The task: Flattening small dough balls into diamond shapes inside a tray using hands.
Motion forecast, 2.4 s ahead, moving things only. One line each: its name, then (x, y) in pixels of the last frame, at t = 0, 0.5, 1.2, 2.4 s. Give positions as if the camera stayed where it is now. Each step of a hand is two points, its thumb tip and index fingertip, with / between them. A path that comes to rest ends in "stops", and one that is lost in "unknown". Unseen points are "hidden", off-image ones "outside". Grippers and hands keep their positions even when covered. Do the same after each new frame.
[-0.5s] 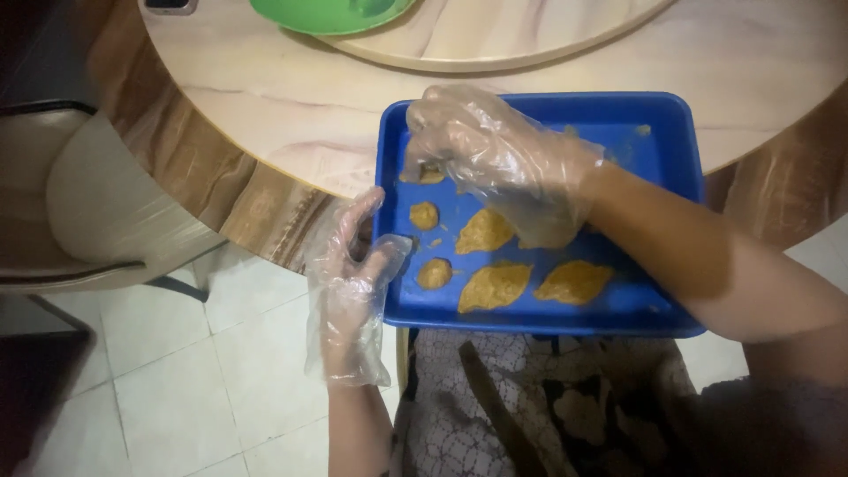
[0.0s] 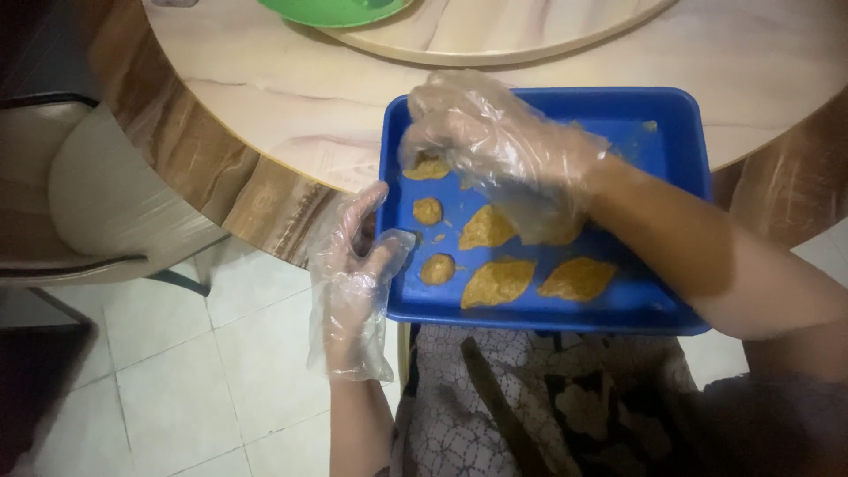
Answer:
right hand: (408, 159)/(435, 160) (425, 128)/(466, 124) (456, 123)/(458, 123) (449, 157)/(443, 132)

